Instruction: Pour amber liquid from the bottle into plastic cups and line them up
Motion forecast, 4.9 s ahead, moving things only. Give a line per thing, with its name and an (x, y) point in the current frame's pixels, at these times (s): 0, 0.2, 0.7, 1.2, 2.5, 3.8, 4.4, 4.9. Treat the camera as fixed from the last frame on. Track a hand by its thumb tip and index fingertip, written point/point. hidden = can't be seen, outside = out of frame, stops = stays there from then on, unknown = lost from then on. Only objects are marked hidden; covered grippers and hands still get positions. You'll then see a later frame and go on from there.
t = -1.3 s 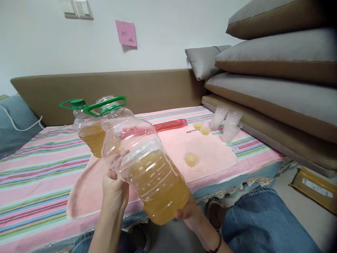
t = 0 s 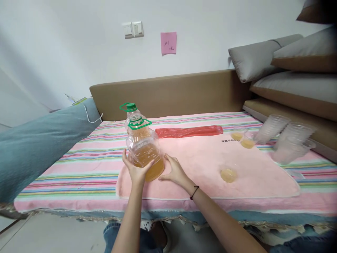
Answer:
clear plastic cup: (228, 174) (228, 174) (228, 174) (229, 170) (258, 145) (260, 148) stops
short stack of clear plastic cups: (292, 151) (292, 151) (292, 151) (292, 151) (292, 151) (298, 142) (282, 147) (280, 142)
left hand: (155, 160)/(125, 149) (156, 161)/(126, 150) (165, 162)/(147, 151) (233, 181)/(220, 165) (268, 149)/(257, 142) (266, 148)/(264, 157) (291, 148)/(256, 121) (293, 139)/(256, 114)
right hand: (158, 181)/(162, 155) (186, 165)/(190, 147) (243, 172)/(238, 165) (250, 175)/(243, 166) (267, 179)/(264, 170) (285, 147)/(299, 144) (271, 160)/(272, 149) (269, 158)/(277, 145)

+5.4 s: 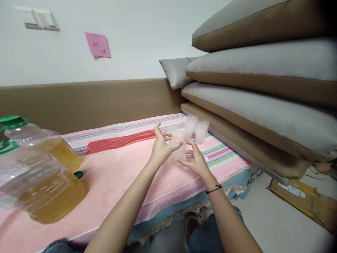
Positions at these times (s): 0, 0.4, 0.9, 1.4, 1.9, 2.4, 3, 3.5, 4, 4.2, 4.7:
uncapped large bottle of amber liquid: (41, 186) (41, 186) (41, 186) (41, 186) (41, 186) (41, 186) (41, 186) (41, 186) (50, 189) (46, 191) (53, 187)
clear plastic cup: hidden (169, 130) (145, 174) (140, 178) (136, 183) (140, 185) (144, 185) stops
short stack of clear plastic cups: (179, 146) (183, 145) (208, 142) (208, 147) (208, 147) (208, 147) (208, 147) (208, 147) (208, 147) (208, 147) hidden
left hand: (182, 143)/(162, 124) (176, 134)/(153, 118) (148, 175)/(134, 157) (145, 181)/(129, 163) (139, 187)/(124, 168) (141, 194)/(126, 170) (145, 197)/(128, 170) (52, 197)/outside (60, 201)/(8, 189) (58, 200)/(7, 188) unknown
right hand: (178, 159)/(185, 140) (181, 158)/(190, 137) (202, 147)/(222, 137) unknown

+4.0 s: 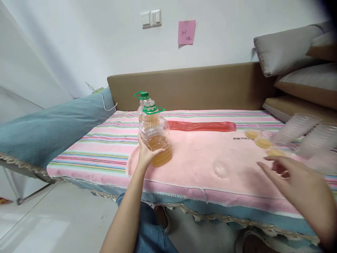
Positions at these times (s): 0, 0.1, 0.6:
right hand: (263, 164)/(267, 163) (217, 168)/(217, 164) (155, 163)/(164, 143)

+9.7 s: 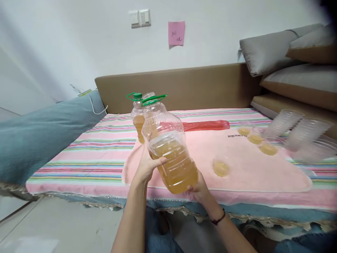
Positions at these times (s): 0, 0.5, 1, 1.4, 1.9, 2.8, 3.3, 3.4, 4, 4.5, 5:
uncapped large bottle of amber liquid: (167, 148) (152, 142) (152, 138) stops
clear plastic cup: (221, 167) (221, 167) (221, 167) (221, 167) (225, 161) (292, 154) (294, 153) stops
short stack of clear plastic cups: (313, 153) (313, 153) (313, 153) (313, 153) (313, 153) (313, 153) (313, 153) (313, 153) (313, 153) (313, 147) (284, 146)
left hand: (168, 159)/(156, 130) (155, 154)/(140, 130) unknown
right hand: (188, 189)/(182, 159) (162, 173)/(157, 150) (191, 155)/(191, 137) (239, 163)/(235, 154) (224, 169)/(221, 159) (288, 157)/(295, 155) (286, 155)/(294, 153) (288, 154)/(294, 152) (296, 161)/(302, 155) (301, 149)/(315, 150) (287, 158)/(282, 150)

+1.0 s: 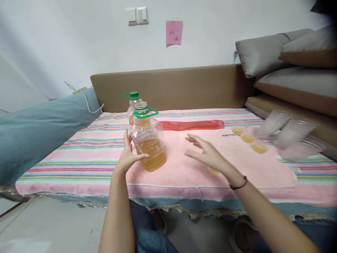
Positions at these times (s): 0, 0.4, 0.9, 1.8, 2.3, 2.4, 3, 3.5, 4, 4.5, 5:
clear plastic cup: (213, 169) (213, 169) (217, 160) (276, 154) stops
short stack of clear plastic cups: (302, 149) (302, 149) (302, 149) (302, 149) (302, 149) (302, 149) (302, 149) (299, 146) (272, 145) (232, 164) (214, 148)
right hand: (185, 154)/(186, 137) (232, 161)/(228, 153) (217, 168)/(214, 158) (276, 156)/(283, 154) (275, 153)/(282, 151) (276, 153)/(282, 151) (284, 159)/(289, 154) (288, 148)/(301, 149) (274, 156)/(271, 149) (238, 177)/(231, 165) (248, 172)/(242, 159)

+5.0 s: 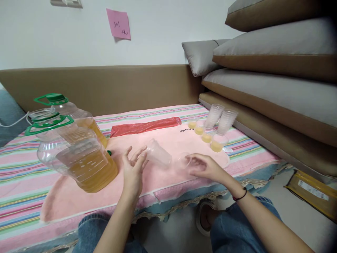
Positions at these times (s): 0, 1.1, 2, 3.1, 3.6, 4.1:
uncapped large bottle of amber liquid: (77, 153) (77, 153) (77, 153) (77, 153) (87, 160) (88, 159)
clear plastic cup: (183, 166) (170, 161) (162, 161) (167, 165) stops
short stack of clear plastic cups: (158, 155) (178, 168) (242, 129) (232, 142) stops
left hand: (146, 151)/(133, 147) (166, 161)/(151, 153) (166, 160)/(148, 149) (56, 168)/(19, 174) (70, 174)/(76, 161) (67, 166)/(86, 161)
right hand: (191, 170)/(188, 158) (178, 176)/(176, 156) (241, 129)/(252, 125) (169, 170)/(172, 152) (105, 192)/(115, 163) (95, 191)/(106, 165)

